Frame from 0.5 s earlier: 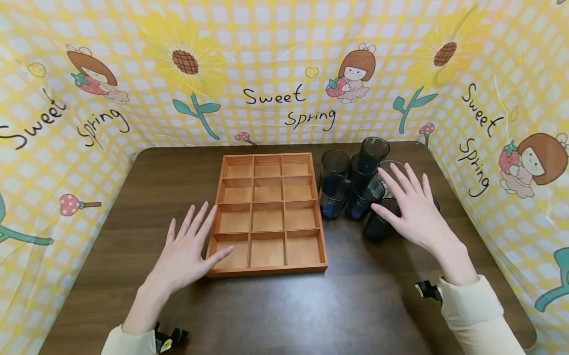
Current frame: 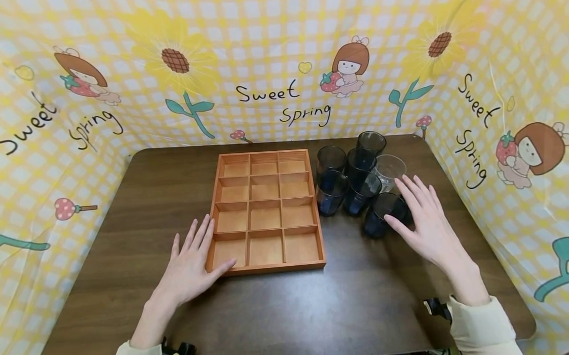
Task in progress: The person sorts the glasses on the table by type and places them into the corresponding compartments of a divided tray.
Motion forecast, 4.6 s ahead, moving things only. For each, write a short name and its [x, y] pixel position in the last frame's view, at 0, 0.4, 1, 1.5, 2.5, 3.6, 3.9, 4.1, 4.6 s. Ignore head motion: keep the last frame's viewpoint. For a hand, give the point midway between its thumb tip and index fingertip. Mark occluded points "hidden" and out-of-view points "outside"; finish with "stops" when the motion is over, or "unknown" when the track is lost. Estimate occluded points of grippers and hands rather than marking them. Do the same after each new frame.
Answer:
dark smoky glass tumbler: [414, 202] [414, 202] [414, 202] [412, 202] [414, 200] [433, 170] [426, 158] [416, 153] [383, 144]
right hand: [378, 198] [402, 194] [415, 196] [407, 203] [399, 202] [431, 164] [424, 152] [416, 145] [382, 135]

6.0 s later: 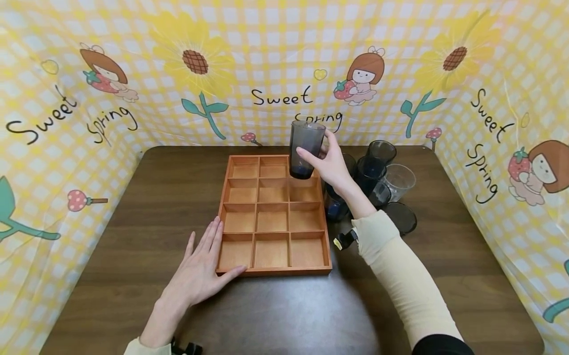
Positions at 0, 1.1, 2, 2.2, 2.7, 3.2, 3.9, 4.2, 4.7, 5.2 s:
right hand: [299, 139] [287, 145] [289, 144] [290, 146] [287, 151] [289, 153] [291, 153] [294, 151] [294, 150] [299, 159]

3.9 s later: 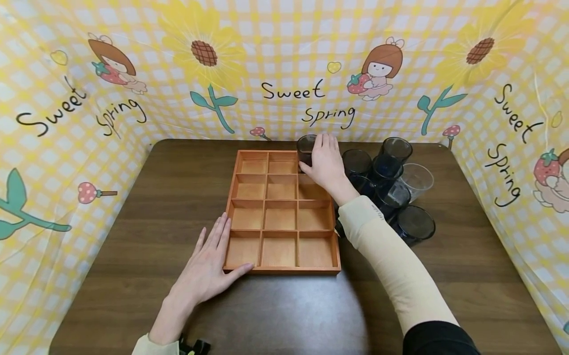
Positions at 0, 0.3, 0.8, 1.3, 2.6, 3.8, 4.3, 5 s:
right hand: [300, 149] [303, 147] [304, 146] [309, 156] [373, 202] [404, 220] [399, 225] [403, 225]

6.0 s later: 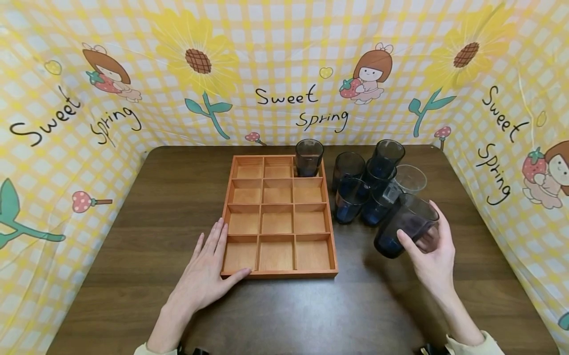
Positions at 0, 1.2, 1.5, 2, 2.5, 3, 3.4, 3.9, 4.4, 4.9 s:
dark smoky glass tumbler: [405, 226] [342, 200] [324, 195] [310, 183] [306, 179] stops
right hand: [402, 217] [338, 188] [317, 183] [300, 174] [296, 172] [295, 173] [295, 176] stops

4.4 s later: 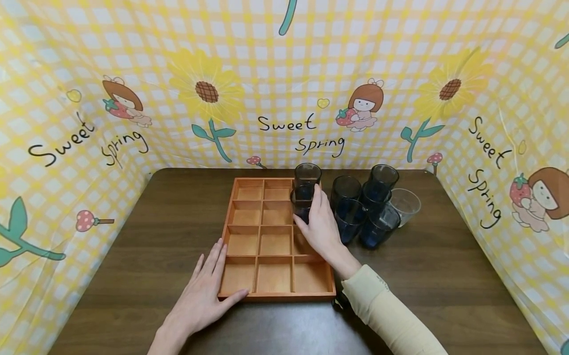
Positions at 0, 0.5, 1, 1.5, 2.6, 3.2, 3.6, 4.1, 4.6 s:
right hand: [295, 198] [297, 199] [296, 201] [317, 205] [375, 228] [380, 226] [370, 226] stops

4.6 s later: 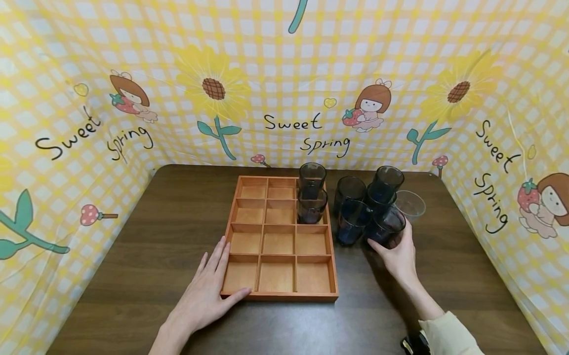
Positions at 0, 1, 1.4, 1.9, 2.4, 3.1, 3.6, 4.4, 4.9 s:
dark smoky glass tumbler: [385, 226] [391, 235] [390, 238] [378, 241] [358, 238] [332, 234] [325, 229] [317, 229] [314, 231]
right hand: [372, 225] [381, 231] [380, 234] [367, 235] [347, 233] [321, 228] [314, 225] [307, 227] [304, 231]

